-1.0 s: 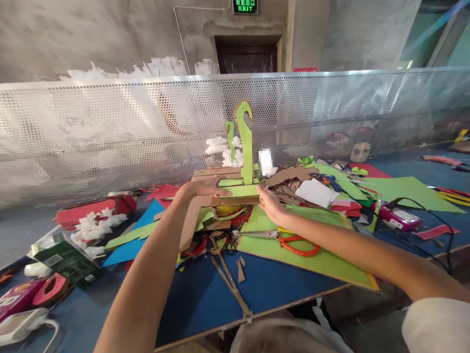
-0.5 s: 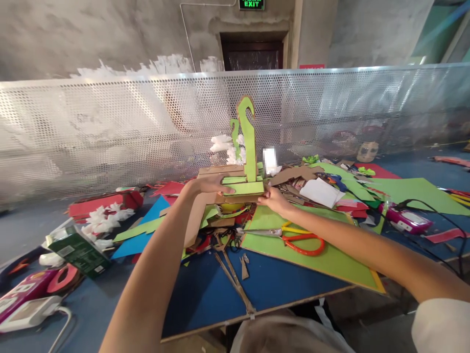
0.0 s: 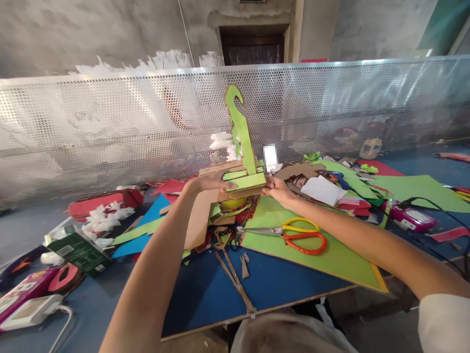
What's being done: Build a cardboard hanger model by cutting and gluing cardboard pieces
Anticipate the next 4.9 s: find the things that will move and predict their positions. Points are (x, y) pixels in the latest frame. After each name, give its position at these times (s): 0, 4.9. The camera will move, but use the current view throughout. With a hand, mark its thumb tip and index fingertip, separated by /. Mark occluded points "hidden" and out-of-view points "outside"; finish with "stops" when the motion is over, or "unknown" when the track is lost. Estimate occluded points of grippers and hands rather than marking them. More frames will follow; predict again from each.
right hand: (260, 191)/(257, 179) (275, 152)/(275, 141)

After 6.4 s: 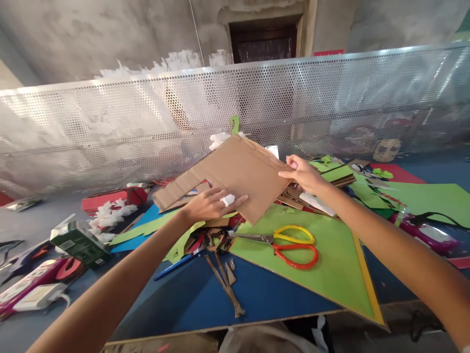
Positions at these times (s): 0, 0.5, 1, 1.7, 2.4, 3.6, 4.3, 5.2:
notched brown cardboard sheet: (234, 176) (250, 165) (252, 174) (252, 175) (251, 172) (251, 177) stops
pink pen: (293, 165) (301, 174) (273, 186) (266, 205) (248, 184) (250, 186) (251, 187) (254, 193)
left hand: (227, 203)/(243, 199) (241, 190)/(239, 196) (244, 197)/(240, 204) (243, 200)/(246, 201) (243, 200)/(248, 200) (243, 203)/(245, 203) stops
right hand: (278, 171)/(292, 166) (287, 183)/(302, 183) (269, 193)/(262, 190) (260, 208)/(257, 209) (243, 187)/(241, 186) (244, 188)/(244, 191) (245, 191)/(244, 194) (249, 195)/(245, 196)

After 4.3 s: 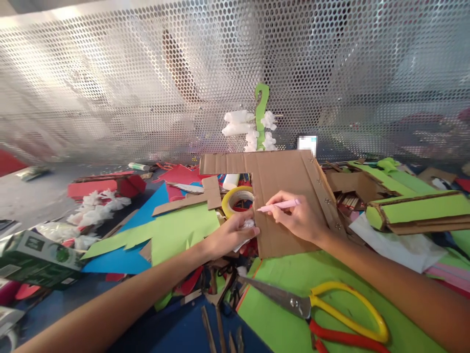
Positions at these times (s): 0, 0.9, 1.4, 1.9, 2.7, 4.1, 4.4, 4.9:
pink pen: (279, 206) (284, 219) (284, 226) (286, 230) (285, 237) (285, 246) (286, 244) (300, 240)
right hand: (269, 211)/(268, 213) (276, 223)/(270, 219) (276, 227)/(269, 227) (277, 233)/(271, 234) (276, 240)/(272, 242) (279, 250)/(273, 254) (280, 251)/(273, 255) (288, 247)/(288, 250)

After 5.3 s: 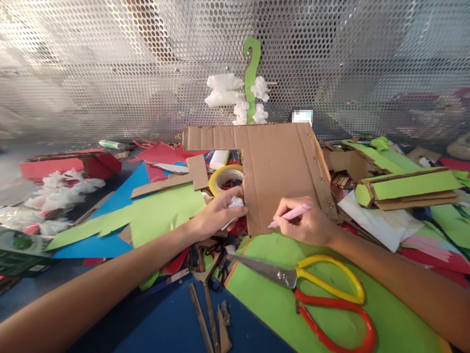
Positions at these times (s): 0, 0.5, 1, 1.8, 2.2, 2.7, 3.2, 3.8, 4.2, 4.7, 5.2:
pink pen: (289, 216) (290, 214) (291, 217) (291, 214) (290, 215) (290, 213) (291, 207) (290, 203) (290, 198) stops
right hand: (280, 222)/(280, 227) (280, 222)/(280, 226) (280, 225)/(281, 229) (279, 222)/(280, 226) (278, 219)/(280, 224) (277, 217)/(279, 222) (276, 211)/(280, 216) (277, 202)/(276, 208) (277, 200)/(275, 204) (278, 198)/(274, 201) (278, 197)/(273, 198)

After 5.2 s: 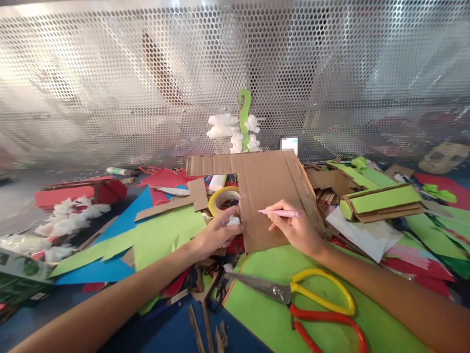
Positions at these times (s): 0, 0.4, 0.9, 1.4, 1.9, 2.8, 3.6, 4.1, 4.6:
pink pen: (280, 213) (280, 213) (276, 209) (278, 208) (278, 209) (275, 205) (274, 201) (274, 199) (272, 197)
right hand: (269, 214)/(266, 216) (269, 214)/(264, 215) (269, 211)/(263, 210) (268, 210)/(266, 210) (266, 210)/(265, 212) (266, 208)/(263, 208) (266, 203)/(261, 201) (266, 201)/(261, 200) (265, 198)/(260, 197)

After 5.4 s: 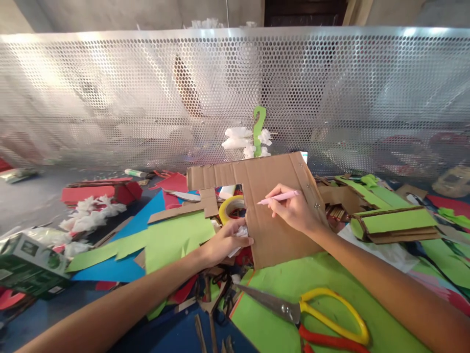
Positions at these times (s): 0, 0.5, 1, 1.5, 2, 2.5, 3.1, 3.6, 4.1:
pink pen: (278, 198) (275, 200) (274, 200) (278, 196) (278, 196) (279, 197) (278, 201) (278, 203) (288, 190)
right hand: (267, 202)/(267, 204) (264, 205)/(266, 207) (264, 204)/(265, 206) (265, 201)/(267, 206) (267, 200)/(270, 205) (266, 204)/(269, 207) (267, 205)/(271, 209) (269, 211)/(271, 215) (279, 196)/(272, 196)

